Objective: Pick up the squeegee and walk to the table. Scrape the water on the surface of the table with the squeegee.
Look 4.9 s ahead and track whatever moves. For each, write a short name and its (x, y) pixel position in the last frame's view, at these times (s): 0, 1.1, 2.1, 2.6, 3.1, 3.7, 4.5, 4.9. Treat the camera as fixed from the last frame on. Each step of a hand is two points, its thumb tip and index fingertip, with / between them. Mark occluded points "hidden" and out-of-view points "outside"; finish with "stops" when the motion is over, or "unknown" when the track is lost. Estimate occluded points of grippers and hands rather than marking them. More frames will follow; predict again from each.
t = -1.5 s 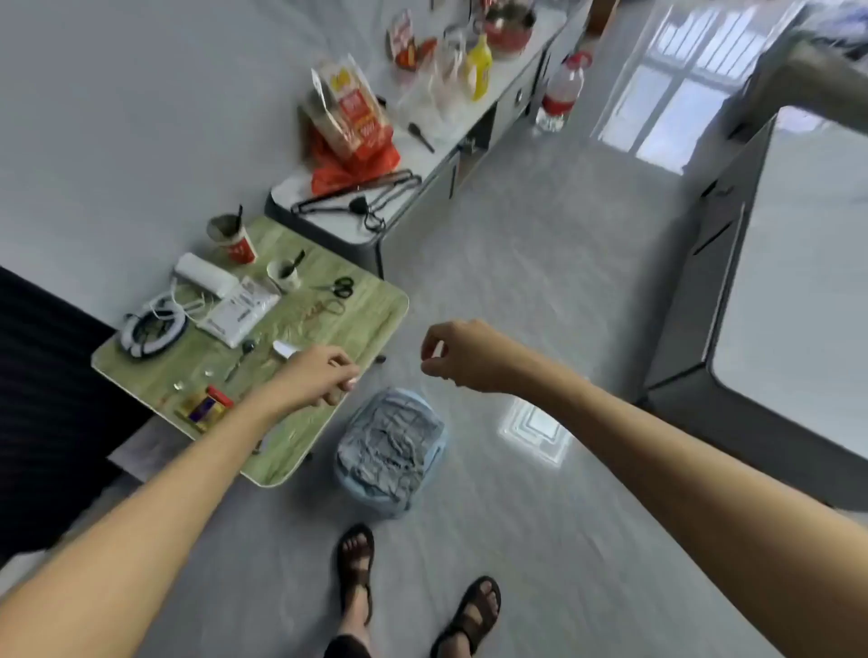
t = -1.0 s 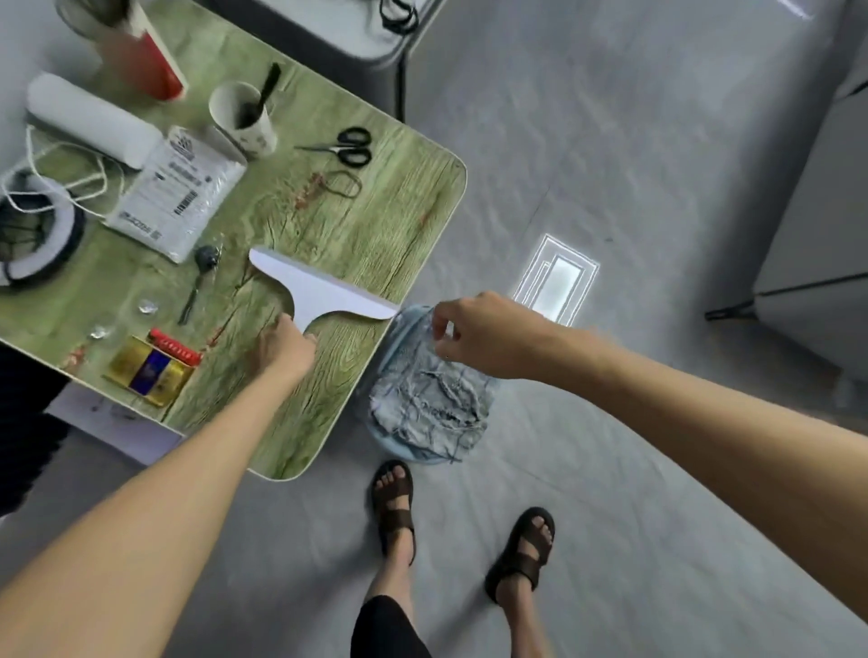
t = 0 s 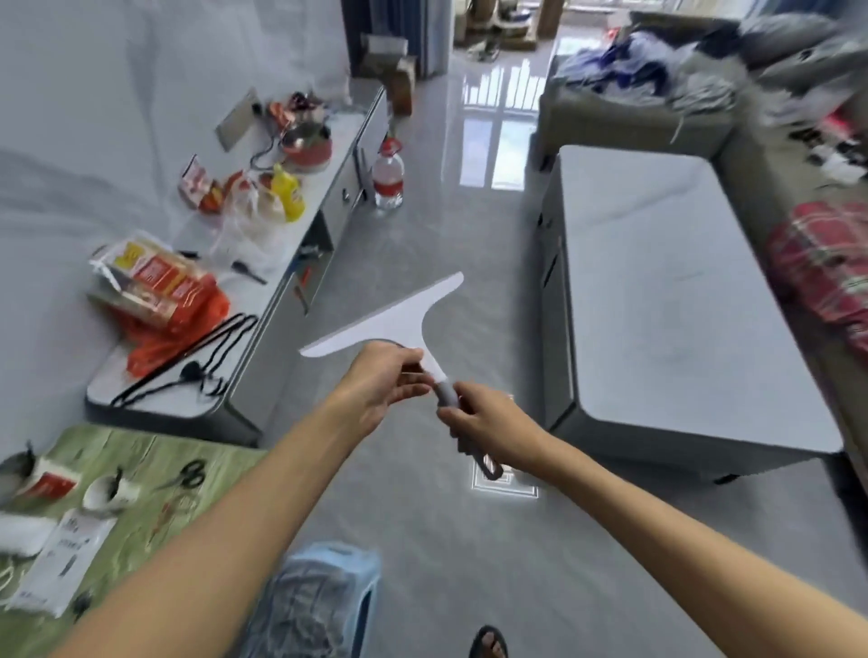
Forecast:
white plastic squeegee: (407, 335) (620, 102) (603, 101) (576, 132) (610, 155) (579, 144) (577, 129) (615, 146)
left hand: (428, 348)/(434, 354) (584, 101)/(586, 103) (577, 91)/(575, 89) (565, 138)/(570, 137) (569, 147)/(574, 150) (570, 145)/(570, 146) (568, 134)/(570, 134) (586, 146)/(588, 146)
right hand: (456, 403)/(463, 411) (630, 130)/(634, 142) (610, 114)/(614, 122) (583, 139)/(584, 147) (618, 159)/(616, 166) (587, 149)/(587, 156) (583, 136)/(586, 142) (623, 152)/(620, 161)

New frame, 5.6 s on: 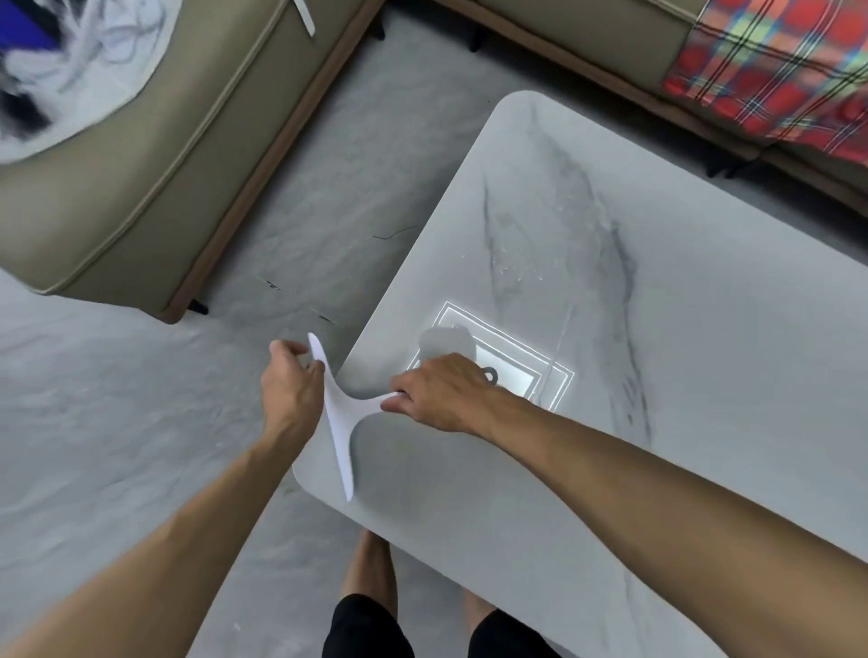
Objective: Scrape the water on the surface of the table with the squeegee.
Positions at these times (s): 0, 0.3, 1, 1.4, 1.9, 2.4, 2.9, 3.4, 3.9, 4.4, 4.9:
white plastic squeegee: (351, 410) (453, 299) (555, 90) (570, 156) (689, 140) (697, 306) (736, 215) (756, 249) (616, 287) (692, 377) (344, 434)
left hand: (311, 363)/(305, 351) (364, 346)/(356, 328) (495, 311)/(437, 241) (493, 309)/(437, 239) (492, 310)/(438, 240) (492, 309)/(438, 239) (493, 354)/(468, 296) (490, 346)/(467, 293) (488, 343)/(468, 294) (458, 352)/(453, 305) (309, 431)/(304, 384)
right hand: (392, 393)/(421, 400) (497, 302)/(507, 315) (582, 128)/(576, 120) (616, 204)/(599, 173) (712, 178)/(700, 152) (728, 349)/(721, 317) (749, 255)/(740, 234) (763, 270)/(743, 254) (655, 340)/(642, 302) (747, 423)/(729, 384) (391, 444)/(369, 425)

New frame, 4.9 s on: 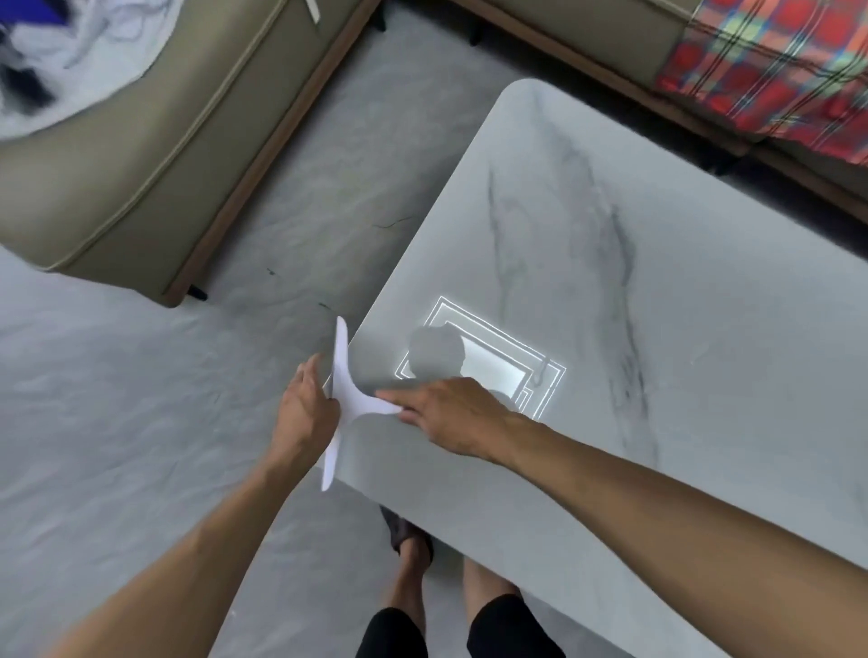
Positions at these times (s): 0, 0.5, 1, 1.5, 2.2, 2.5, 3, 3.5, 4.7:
white plastic squeegee: (357, 403) (580, 402) (354, 451) (449, 449) (490, 519) (658, 555) (545, 603) (757, 600) (762, 522)
left hand: (320, 403)/(314, 359) (366, 430)/(354, 383) (282, 445)/(276, 400) (342, 462)/(338, 418) (420, 523)/(429, 490) (471, 535)/(467, 500) (465, 521)/(464, 500) (530, 573)/(527, 543) (574, 508)/(564, 511)
right hand: (402, 412)/(380, 396) (637, 445)/(621, 416) (396, 459)/(382, 439) (509, 474)/(488, 446) (539, 536)/(521, 509) (725, 581)/(699, 554) (583, 611)/(563, 585) (834, 621)/(800, 594) (838, 556)/(810, 538)

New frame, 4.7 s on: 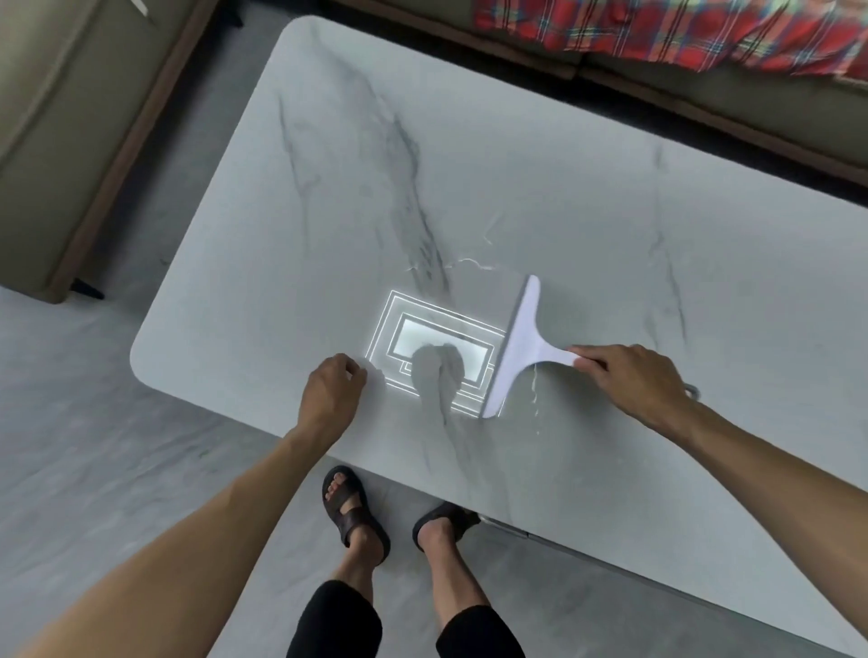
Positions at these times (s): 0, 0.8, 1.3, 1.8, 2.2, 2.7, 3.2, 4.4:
white plastic squeegee: (532, 349) (286, 388) (547, 284) (555, 107) (526, 141) (627, 157) (646, 207) (754, 190)
left hand: (360, 365)/(357, 373) (242, 358)/(238, 348) (384, 293)/(369, 262) (469, 300)/(421, 236) (468, 299)/(421, 238) (470, 302)/(419, 240) (468, 300)/(419, 238) (523, 284)/(517, 241)
right hand: (587, 358)/(572, 353) (322, 366)/(320, 367) (596, 289)/(584, 286) (581, 127)/(572, 115) (566, 173)/(551, 153) (661, 180)/(651, 163) (673, 247)/(665, 227) (764, 198)/(746, 202)

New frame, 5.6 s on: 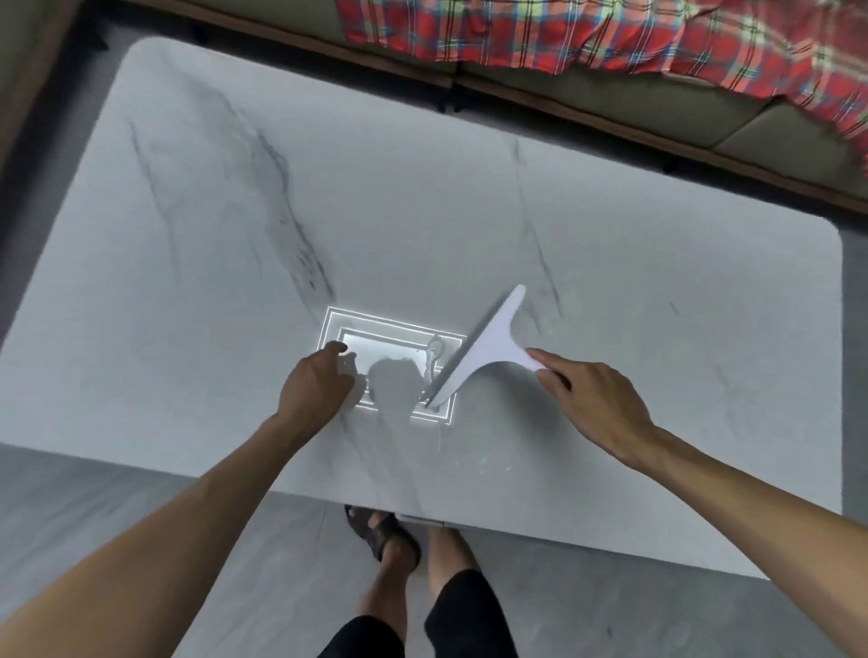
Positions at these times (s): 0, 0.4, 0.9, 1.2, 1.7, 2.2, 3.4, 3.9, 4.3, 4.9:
white plastic squeegee: (502, 346) (324, 480) (517, 370) (569, 374) (351, 498) (559, 450) (517, 450) (607, 455) (556, 523) (631, 497)
left hand: (338, 378)/(336, 350) (293, 443)/(286, 401) (386, 428)/(381, 399) (380, 421)/(382, 397) (316, 488)/(313, 461) (355, 485)/(354, 456) (450, 511)/(441, 475) (485, 500)/(474, 475) (507, 536)/(498, 509) (511, 517)/(500, 501)
right hand: (533, 375)/(518, 352) (360, 469)/(345, 458) (560, 386)/(547, 372) (608, 400)/(595, 387) (389, 499)/(376, 486) (606, 460)/(586, 443) (568, 457)/(546, 438) (656, 465)/(630, 442) (593, 513)/(569, 500) (676, 488)/(648, 474)

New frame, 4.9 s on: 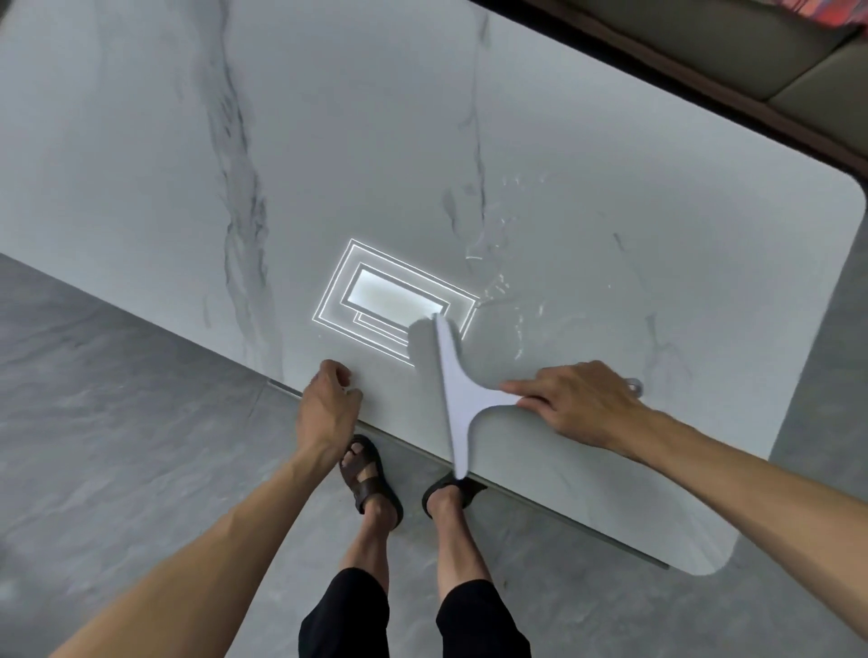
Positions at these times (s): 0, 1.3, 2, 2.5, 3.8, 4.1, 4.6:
white plastic squeegee: (471, 397) (556, 373) (589, 415) (390, 427) (577, 43) (571, 36) (671, 222)
left hand: (350, 392)/(348, 377) (416, 396)/(418, 373) (434, 421)/(436, 396) (347, 398)/(337, 379) (439, 212)/(423, 178) (450, 213)/(437, 177) (454, 200)/(440, 181)
right hand: (519, 398)/(499, 381) (596, 402)/(580, 377) (641, 421)/(618, 406) (425, 420)/(405, 410) (594, 72)/(584, 51) (601, 73)/(587, 54) (709, 253)/(696, 226)

